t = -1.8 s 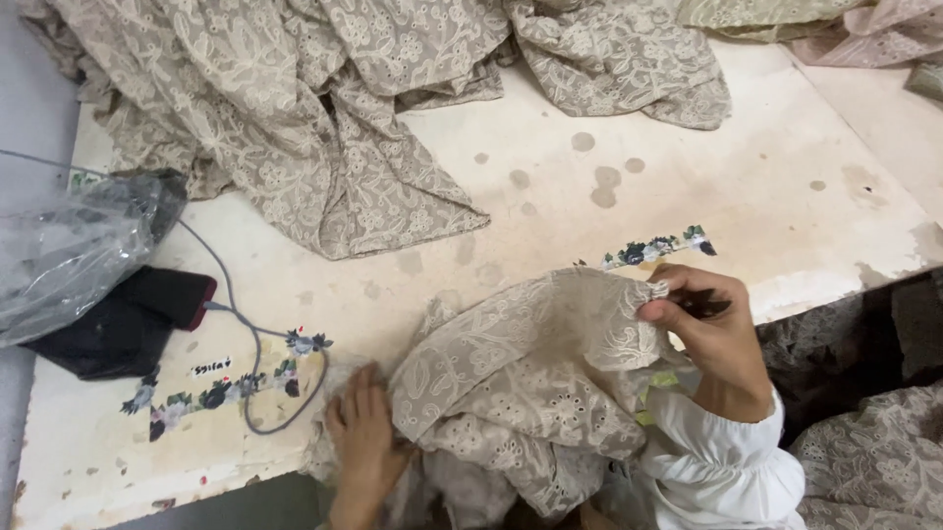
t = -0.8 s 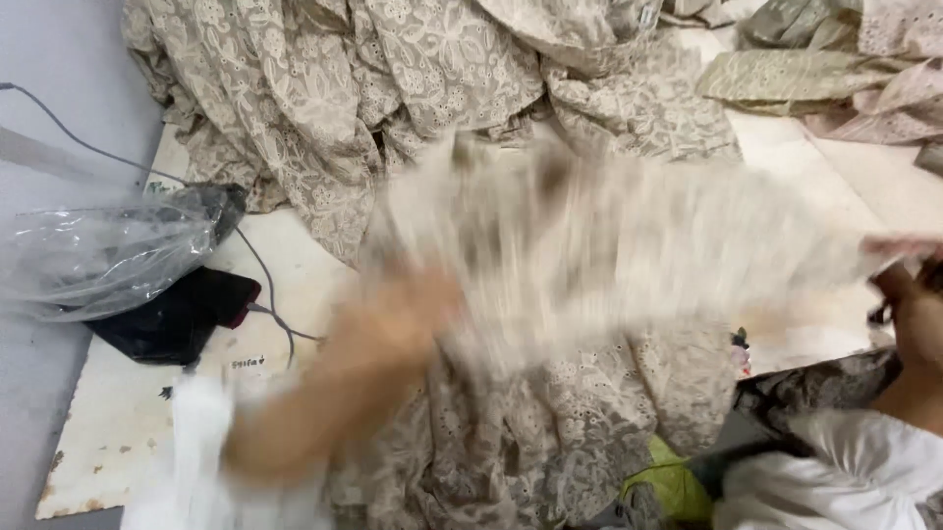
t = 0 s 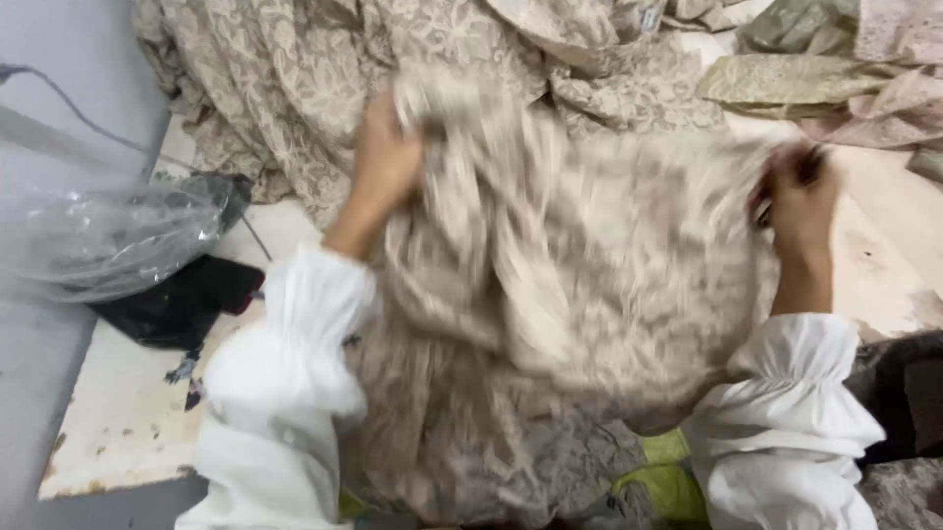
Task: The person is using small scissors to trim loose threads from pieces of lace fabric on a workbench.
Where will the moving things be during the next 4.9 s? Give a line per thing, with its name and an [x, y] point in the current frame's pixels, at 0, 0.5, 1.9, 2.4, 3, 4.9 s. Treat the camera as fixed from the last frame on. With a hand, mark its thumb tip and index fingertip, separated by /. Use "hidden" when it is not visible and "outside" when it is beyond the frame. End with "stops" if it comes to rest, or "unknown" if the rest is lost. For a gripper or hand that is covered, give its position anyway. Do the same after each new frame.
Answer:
small dark thread snips: [804, 169] [813, 280] [613, 266] [697, 289] [607, 379] hidden
beige lace garment: [553, 294] [517, 314] [499, 331] [501, 322] [500, 323] hidden
left hand: [432, 115]/[424, 83] [256, 286]/[263, 264] [351, 350]/[343, 340] [342, 387]/[372, 347] [339, 427]/[380, 422] [485, 209]/[493, 222]
right hand: [777, 153]/[784, 175] [793, 265]/[791, 262] [592, 272]/[592, 263] [665, 278]/[665, 262] [570, 376]/[560, 378] [752, 217]/[759, 193]

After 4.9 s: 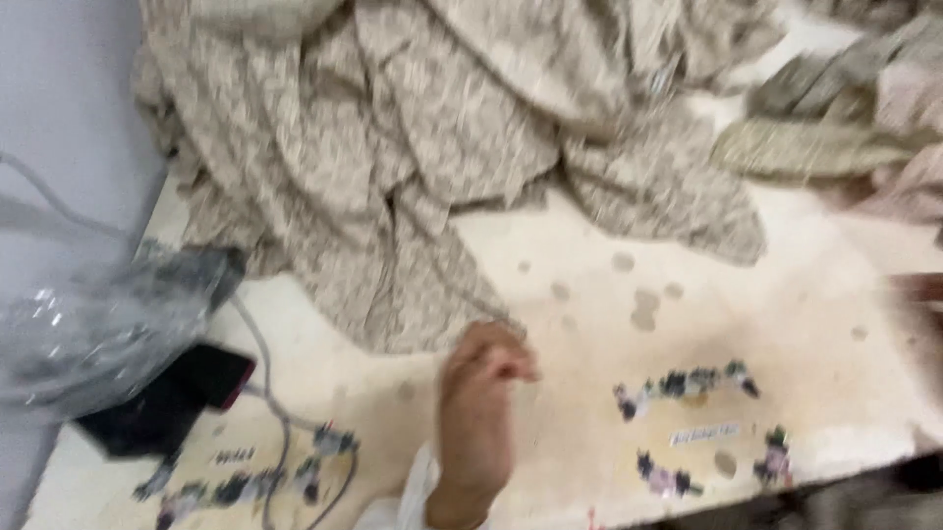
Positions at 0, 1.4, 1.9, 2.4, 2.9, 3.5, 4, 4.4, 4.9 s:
small dark thread snips: hidden hidden [680, 395] [625, 329] [539, 402] [608, 411] [637, 362] [645, 385] [656, 416]
beige lace garment: hidden [520, 306] [511, 356] [437, 319] [445, 306] [431, 340] [420, 335] [525, 309] [458, 313]
left hand: [513, 346]/[523, 365] [483, 286]/[465, 253] [480, 497]/[474, 439] [559, 431]/[516, 356] [474, 415]/[466, 364] [332, 384]/[362, 352] [324, 327]/[366, 292] [330, 206]/[283, 161] [509, 344]/[523, 297]
right hand: [801, 313]/[809, 287] [601, 415]/[593, 414] [660, 393]/[664, 382] [611, 346]/[599, 313] [525, 416]/[524, 404] [575, 430]/[573, 388] [624, 367]/[623, 339] outside [619, 430]/[618, 390]

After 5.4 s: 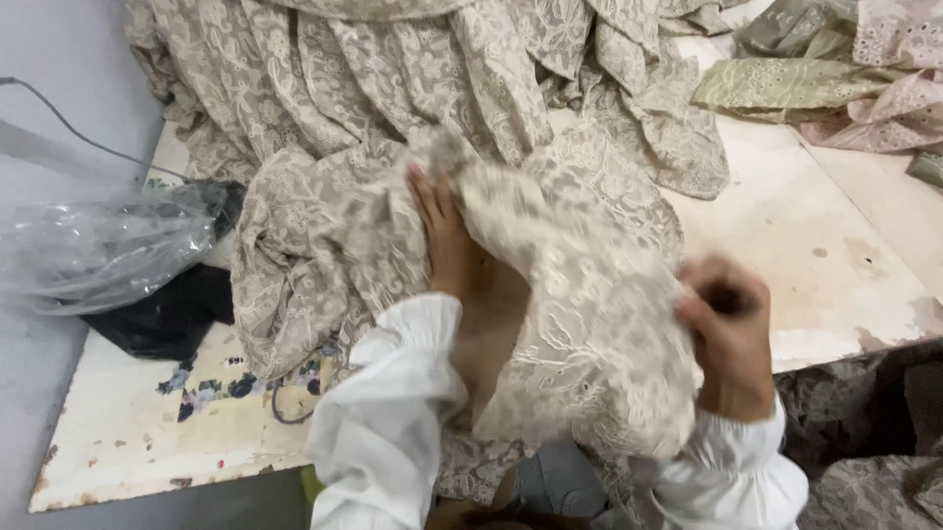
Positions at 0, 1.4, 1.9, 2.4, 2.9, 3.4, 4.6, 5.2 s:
small dark thread snips: [725, 299] [582, 407] [583, 422] [621, 375] [570, 491] [595, 462] [697, 363] [658, 442]
beige lace garment: [486, 250] [444, 244] [450, 238] [446, 244] [445, 258] [439, 270] [445, 255] [437, 260]
left hand: [487, 232]/[441, 169] [440, 330]/[433, 314] [469, 429]/[468, 425] [473, 439]/[457, 424] [529, 498]/[514, 428] [531, 458]/[500, 458] [490, 383]/[507, 407] [497, 409]/[489, 358]
right hand: [655, 292]/[672, 284] [555, 401]/[558, 363] [553, 413]/[555, 369] [592, 375]/[599, 339] [534, 484]/[537, 447] [550, 456]/[538, 433] [654, 363]/[655, 359] [607, 415]/[614, 411]

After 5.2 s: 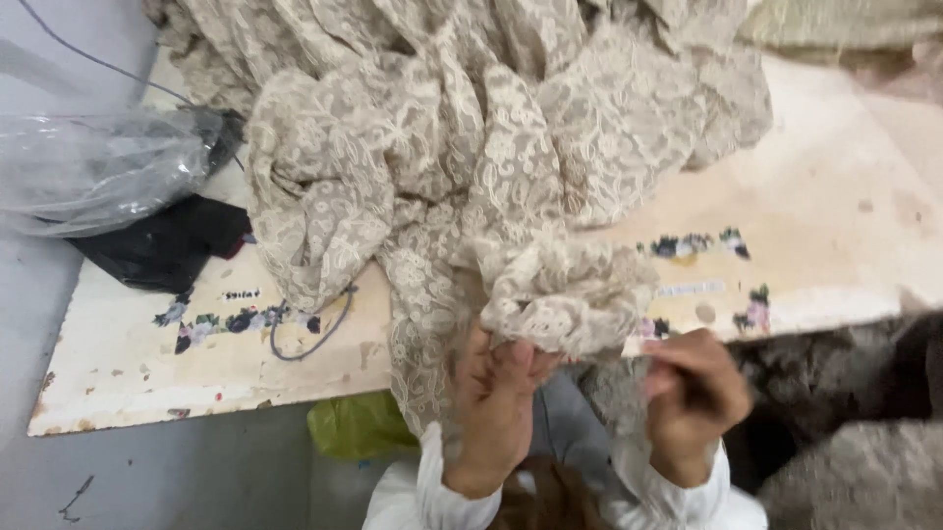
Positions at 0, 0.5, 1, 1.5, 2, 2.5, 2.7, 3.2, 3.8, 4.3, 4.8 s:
small dark thread snips: [693, 390] [657, 369] [650, 375] [647, 407] [595, 372] [634, 405] [662, 441] [661, 406] [661, 385] [646, 374] [606, 377]
beige lace garment: [457, 184] [471, 187] [473, 187] [476, 185] [476, 183] [474, 184] [474, 184] [474, 190] [481, 189] stops
left hand: [517, 348]/[509, 297] [516, 365]/[515, 327] [526, 384]/[511, 334] [542, 378]/[552, 371] [543, 372]/[544, 402] [550, 377]/[546, 412] [545, 378]/[549, 369] [517, 379]/[502, 343] [562, 358]/[571, 376] [552, 357]/[563, 369] [561, 362]/[569, 367]
right hand: [636, 360]/[644, 356] [638, 396]/[661, 341] [618, 381]/[632, 367] [610, 436]/[622, 388] [595, 382]/[613, 356] [604, 418]/[614, 400] [594, 429]/[612, 408] [656, 395]/[648, 394] [608, 394]/[621, 342] [632, 388]/[645, 360] [598, 394]/[621, 367]

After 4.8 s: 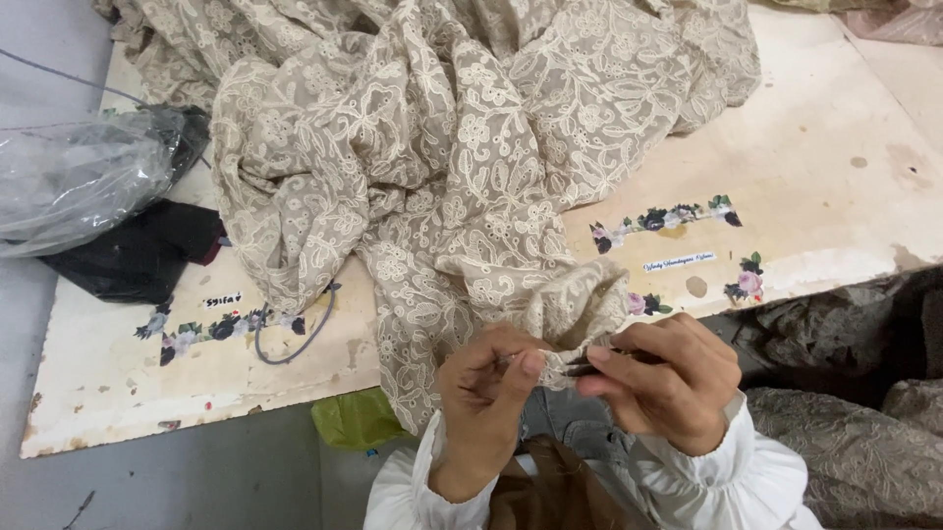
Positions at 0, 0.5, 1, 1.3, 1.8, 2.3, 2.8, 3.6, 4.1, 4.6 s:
small dark thread snips: [586, 365] [600, 370] [773, 327] [685, 338] [775, 362] [719, 383] [716, 375] [648, 394] [563, 355] [629, 286]
beige lace garment: [439, 169] [440, 174] [447, 177] [438, 178] [425, 173] [431, 176] [432, 175] [430, 176] [429, 186] [422, 184]
left hand: [537, 354]/[547, 358] [541, 361]/[548, 360] [448, 368]/[421, 347] [498, 371]/[519, 361] [427, 402]/[440, 427] [472, 388]/[482, 342] [459, 381]/[454, 407] [470, 361]/[481, 345] [517, 386]/[500, 334] [459, 354]/[469, 391]
right hand: [580, 383]/[601, 355] [602, 378]/[615, 361] [729, 330]/[711, 332] [635, 340]/[626, 332] [745, 389]/[717, 384] [662, 343]/[675, 323] [693, 304]/[676, 329] [598, 380]/[583, 353] [528, 352]/[524, 338] [583, 277]/[572, 293]

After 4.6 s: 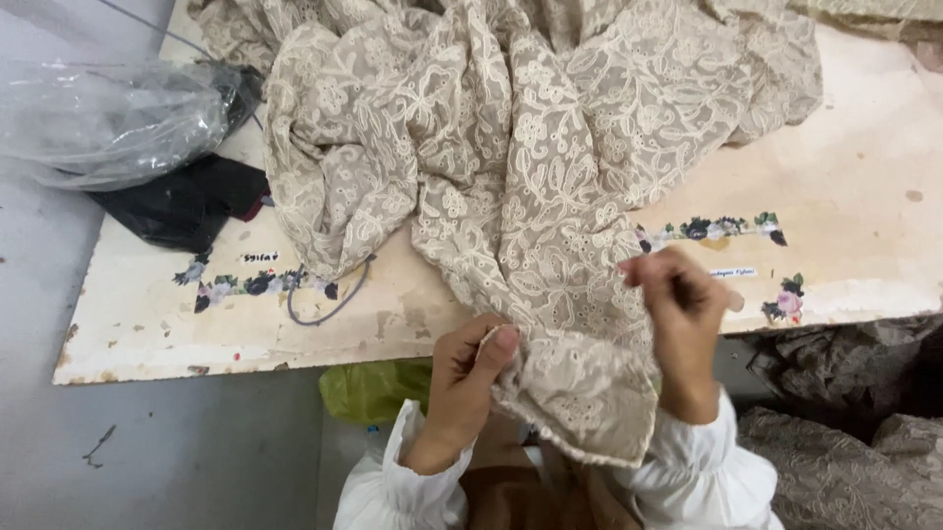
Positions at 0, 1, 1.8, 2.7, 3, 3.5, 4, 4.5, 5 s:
small dark thread snips: [682, 291] [718, 320] [619, 358] [627, 350] [653, 324] [708, 334] [681, 355] [651, 378] [615, 386]
left hand: [509, 337]/[510, 376] [553, 351]/[552, 346] [583, 372]/[578, 306] [594, 398]/[547, 276] [562, 353]/[564, 351] [432, 291]/[427, 281] [532, 353]/[519, 341] [532, 374]/[514, 345] [528, 375]/[510, 351]
right hand: [635, 277]/[620, 292] [657, 297]/[649, 310] [602, 372]/[595, 345] [599, 386]/[583, 319] [614, 317]/[602, 316] [651, 288]/[636, 295] [563, 380]/[558, 365] [628, 412]/[646, 353] [588, 399]/[611, 384]

